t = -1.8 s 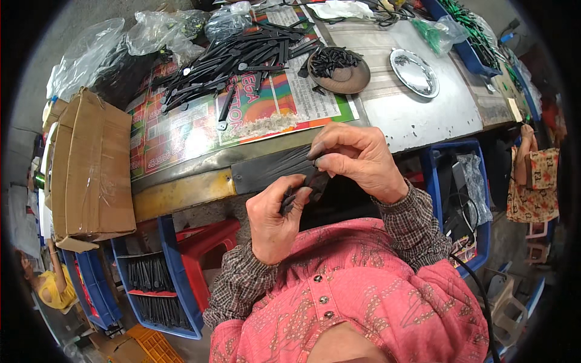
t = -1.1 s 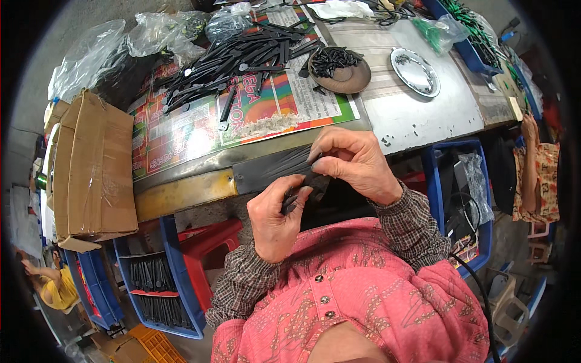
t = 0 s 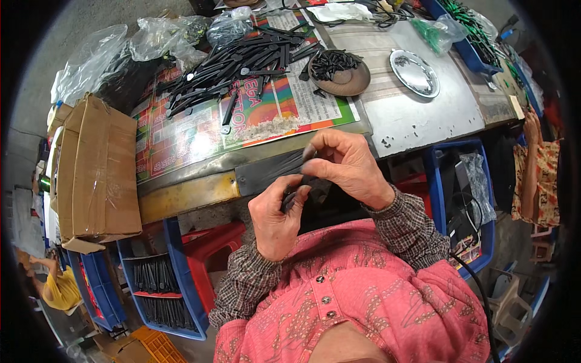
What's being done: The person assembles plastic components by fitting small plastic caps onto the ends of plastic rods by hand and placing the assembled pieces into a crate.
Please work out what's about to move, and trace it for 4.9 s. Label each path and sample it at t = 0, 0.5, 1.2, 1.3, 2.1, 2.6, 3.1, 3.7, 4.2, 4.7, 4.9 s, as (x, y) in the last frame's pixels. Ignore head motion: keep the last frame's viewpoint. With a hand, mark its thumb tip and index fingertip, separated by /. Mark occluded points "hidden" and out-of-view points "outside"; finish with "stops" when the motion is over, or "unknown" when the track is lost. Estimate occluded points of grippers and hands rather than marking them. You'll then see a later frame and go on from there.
bundle of black plastic rods: (291, 196) (289, 195) (292, 195) (289, 194) (289, 195) (292, 195) (300, 189) (284, 197) (277, 201) (264, 215) (223, 243)
left hand: (306, 186)/(299, 181) (304, 187)/(298, 180) (308, 188)/(302, 182) (307, 187)/(301, 182) (306, 188)/(301, 183) (307, 189)/(303, 182) (303, 193)/(293, 186) (290, 201)/(277, 199) (279, 208)/(267, 203) (265, 225)/(249, 215) (225, 248)/(216, 241)
right hand: (305, 168)/(304, 160) (306, 166)/(308, 158) (305, 168)/(306, 164) (308, 164)/(310, 161) (305, 164)/(308, 161) (307, 164)/(309, 163) (307, 160)/(309, 158) (286, 170)/(293, 170) (276, 175)/(283, 175) (266, 184)/(269, 182) (267, 183)/(268, 181)

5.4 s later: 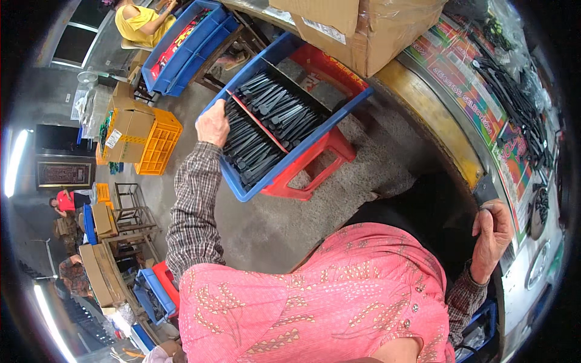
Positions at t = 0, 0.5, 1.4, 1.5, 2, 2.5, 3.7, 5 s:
black plastic rod with round end: (511, 139) (511, 139) (511, 139) (511, 139) (511, 139) (508, 134) (509, 161) (502, 256)
left hand: (224, 114)/(224, 105) (233, 110)/(215, 107) (327, 101)/(330, 92) (381, 109)/(387, 100) (502, 139)/(505, 129) (500, 132)/(501, 123) (500, 159)/(504, 153) (488, 257)/(492, 246)
right hand: (484, 209)/(483, 211) (484, 211)/(482, 214) (481, 220)/(482, 220) (484, 223)/(485, 223) (499, 234)/(500, 235) (513, 241)/(515, 242) (533, 267)/(533, 266) (510, 264)/(517, 260)

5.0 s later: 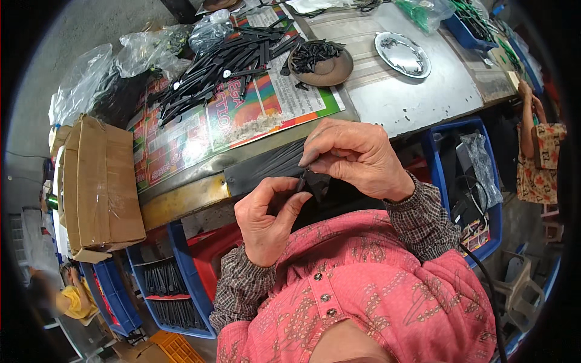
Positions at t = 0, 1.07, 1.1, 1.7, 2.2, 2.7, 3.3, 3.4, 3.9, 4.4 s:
black plastic rod with round end: (295, 187) (292, 186) (292, 185) (289, 182) (263, 172) (265, 169) (270, 177) (274, 179) (287, 187) (284, 191)
small black plastic cap: hidden hidden hidden hidden hidden hidden (319, 88) (311, 112) (297, 163) (292, 178)
left hand: (305, 193)/(294, 186) (298, 190)/(288, 183) (299, 191)/(289, 183) (295, 186)/(285, 178) (269, 177)/(260, 169) (266, 173)/(261, 167) (276, 179)/(269, 171) (282, 183)/(273, 176) (292, 195)/(283, 186) (292, 194)/(285, 183)
right hand: (317, 168)/(306, 162) (307, 163)/(301, 156) (307, 163)/(302, 153) (306, 156)/(306, 148) (345, 54)/(341, 48) (339, 56)/(336, 53) (329, 88)/(323, 83) (322, 112)/(314, 107) (305, 162)/(296, 156) (304, 176)/(294, 169)

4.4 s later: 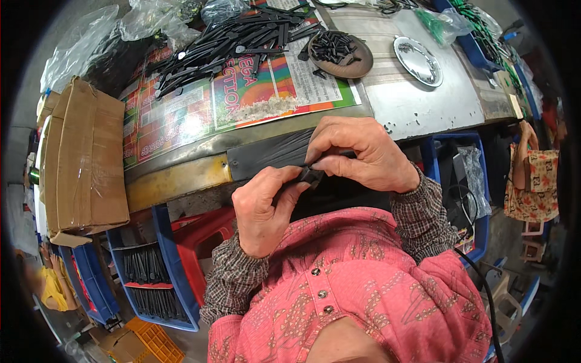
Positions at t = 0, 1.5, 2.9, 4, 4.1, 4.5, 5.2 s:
black plastic rod with round end: (295, 180) (293, 184) (288, 180) (287, 178) (287, 179) (284, 178) (287, 169)
left hand: (301, 184)/(296, 172) (307, 183)/(298, 175) (302, 178)/(294, 170) (302, 177)/(294, 171) (302, 177)/(294, 170) (301, 176)/(290, 172) (301, 166)/(290, 162)
right hand: (320, 166)/(311, 157) (308, 164)/(313, 161) (301, 161)/(306, 158) (302, 160)/(306, 159) (300, 160)/(304, 160) (300, 158)/(304, 157) (298, 148)/(302, 143)

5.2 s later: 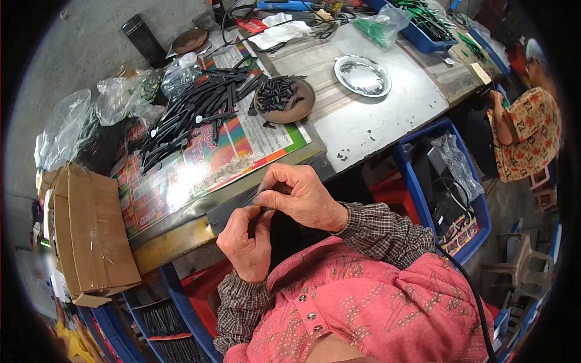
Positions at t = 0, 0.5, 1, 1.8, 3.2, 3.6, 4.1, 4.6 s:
black plastic rod with round end: (255, 219) (230, 213) (222, 205) (224, 187) (212, 122) (211, 123) (209, 123) (204, 128)
left hand: (268, 212)/(258, 212) (241, 208)/(232, 207) (229, 202)/(226, 201) (231, 187)/(224, 189) (211, 123)/(209, 114) (211, 124)/(210, 114) (208, 124)/(208, 117) (205, 130)/(204, 121)
right hand: (258, 200)/(261, 194) (360, 96)/(359, 92) (364, 88)/(363, 86) (357, 76)/(356, 76) (368, 90)/(367, 88) (366, 87)/(369, 87) (400, 125)/(401, 121) (371, 85)/(372, 85)

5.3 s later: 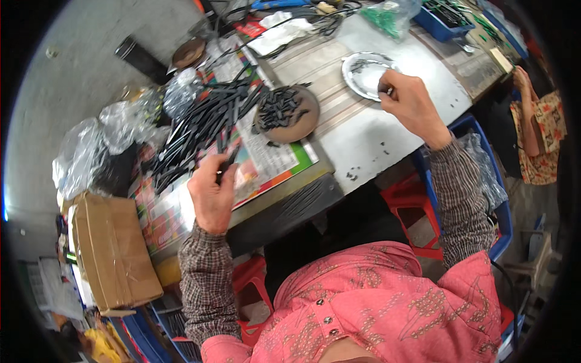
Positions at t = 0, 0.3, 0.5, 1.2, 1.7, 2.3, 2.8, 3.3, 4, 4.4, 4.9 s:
black plastic rod with round end: (223, 167) (258, 209) (270, 231) (270, 244) (270, 245) (266, 243) (251, 237) (251, 235) (252, 236) (263, 247) (267, 249)
black plastic rod with round end: (230, 161) (269, 197) (280, 221) (272, 239) (272, 237) (267, 236) (255, 224) (255, 221) (257, 225) (271, 235) (272, 242)
small black plastic cap: hidden hidden hidden hidden hidden hidden hidden hidden (295, 127) (276, 205) (277, 220)
left hand: (235, 166)/(228, 161) (273, 206)/(265, 200) (285, 227)/(277, 221) (284, 242)/(274, 236) (283, 241)/(274, 235) (280, 236)/(270, 230) (262, 229)/(254, 223) (261, 227)/(253, 223) (264, 229)/(256, 224) (277, 240)/(268, 235) (282, 245)/(273, 237)
right hand: (384, 95)/(386, 92) (334, 159)/(324, 147) (301, 192)/(293, 184) (278, 214)/(277, 211) (279, 210)/(277, 209) (272, 213)/(272, 209) (292, 157)/(290, 151) (299, 117)/(296, 117) (298, 129)/(292, 121) (278, 206)/(273, 198) (280, 220)/(275, 211)

